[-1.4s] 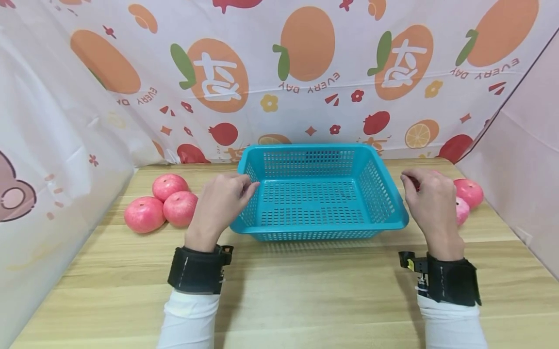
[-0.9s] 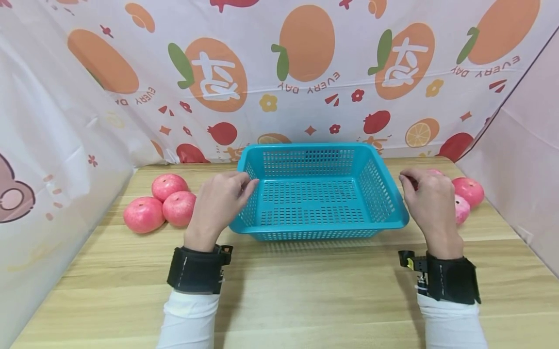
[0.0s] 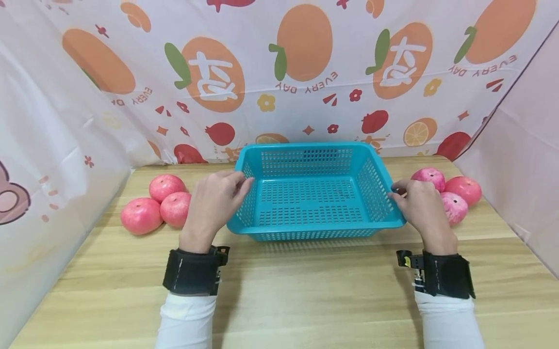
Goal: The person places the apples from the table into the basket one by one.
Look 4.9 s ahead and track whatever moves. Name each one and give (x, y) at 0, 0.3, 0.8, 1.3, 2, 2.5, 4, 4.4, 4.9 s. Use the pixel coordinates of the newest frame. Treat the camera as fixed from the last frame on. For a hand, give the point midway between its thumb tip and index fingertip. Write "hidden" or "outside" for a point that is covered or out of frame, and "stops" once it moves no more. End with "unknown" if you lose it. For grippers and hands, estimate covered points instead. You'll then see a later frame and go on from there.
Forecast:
red apple: (176, 209) (176, 209) (176, 209) (176, 209) (176, 209) (186, 206) (192, 197) (192, 180) (226, 161)
left hand: (231, 188) (226, 185) (196, 178) (178, 185) (164, 196) (173, 205) (181, 193) (184, 178) (213, 162)

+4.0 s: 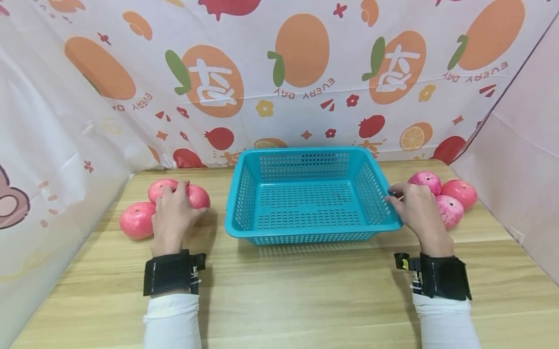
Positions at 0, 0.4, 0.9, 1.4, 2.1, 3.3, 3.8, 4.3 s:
red apple: (195, 200) (197, 184) (228, 166) (242, 163) (258, 154) (267, 155) (269, 158) (272, 162)
left hand: (181, 197) (183, 182) (213, 166) (229, 162) (242, 154) (251, 156) (254, 160) (257, 162)

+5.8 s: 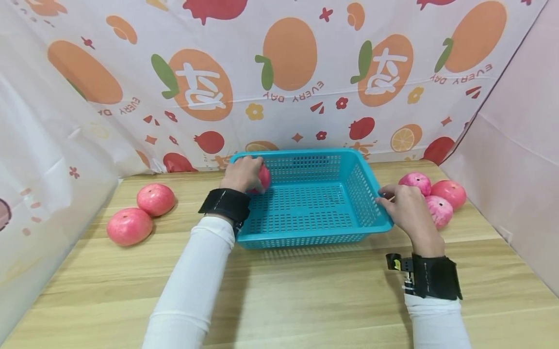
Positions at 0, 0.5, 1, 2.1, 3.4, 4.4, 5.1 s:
left hand: (248, 177) (249, 179) (249, 184) (249, 183) (247, 162) (222, 161) (210, 161)

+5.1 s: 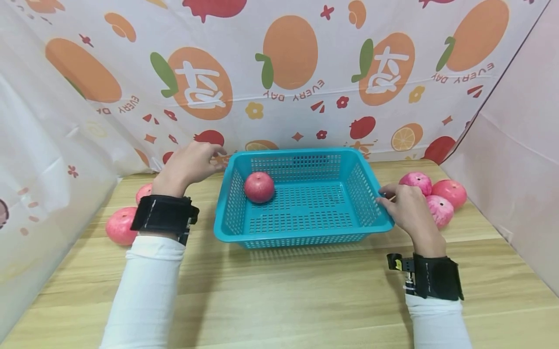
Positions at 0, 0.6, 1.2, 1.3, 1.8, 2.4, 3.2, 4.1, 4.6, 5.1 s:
left hand: (210, 160) (196, 167) (180, 171) (178, 173) (167, 179) (154, 185) (139, 194) (123, 212) (124, 215) (123, 219)

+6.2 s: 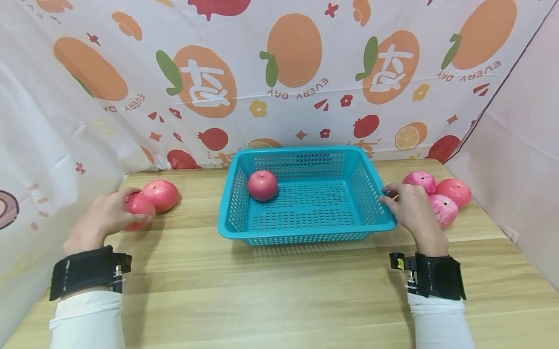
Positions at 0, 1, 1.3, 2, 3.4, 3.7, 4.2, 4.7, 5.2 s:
red apple: (137, 210) (147, 195) (150, 191) (161, 181) (188, 158) (194, 156) (203, 152) (213, 149) (226, 148)
left hand: (128, 205) (138, 189) (141, 185) (151, 177) (179, 154) (186, 152) (196, 150) (205, 146) (218, 145)

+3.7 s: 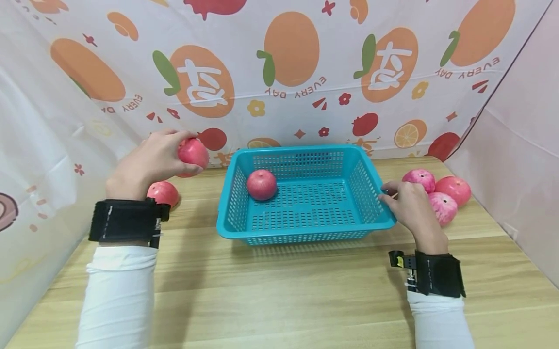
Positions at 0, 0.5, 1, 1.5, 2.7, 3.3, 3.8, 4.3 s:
red apple: (191, 156) (201, 153) (211, 149) (223, 148) (250, 151) (262, 151) (269, 151) (273, 152)
left hand: (184, 152) (194, 150) (203, 147) (216, 145) (241, 149) (253, 150) (260, 151) (265, 153)

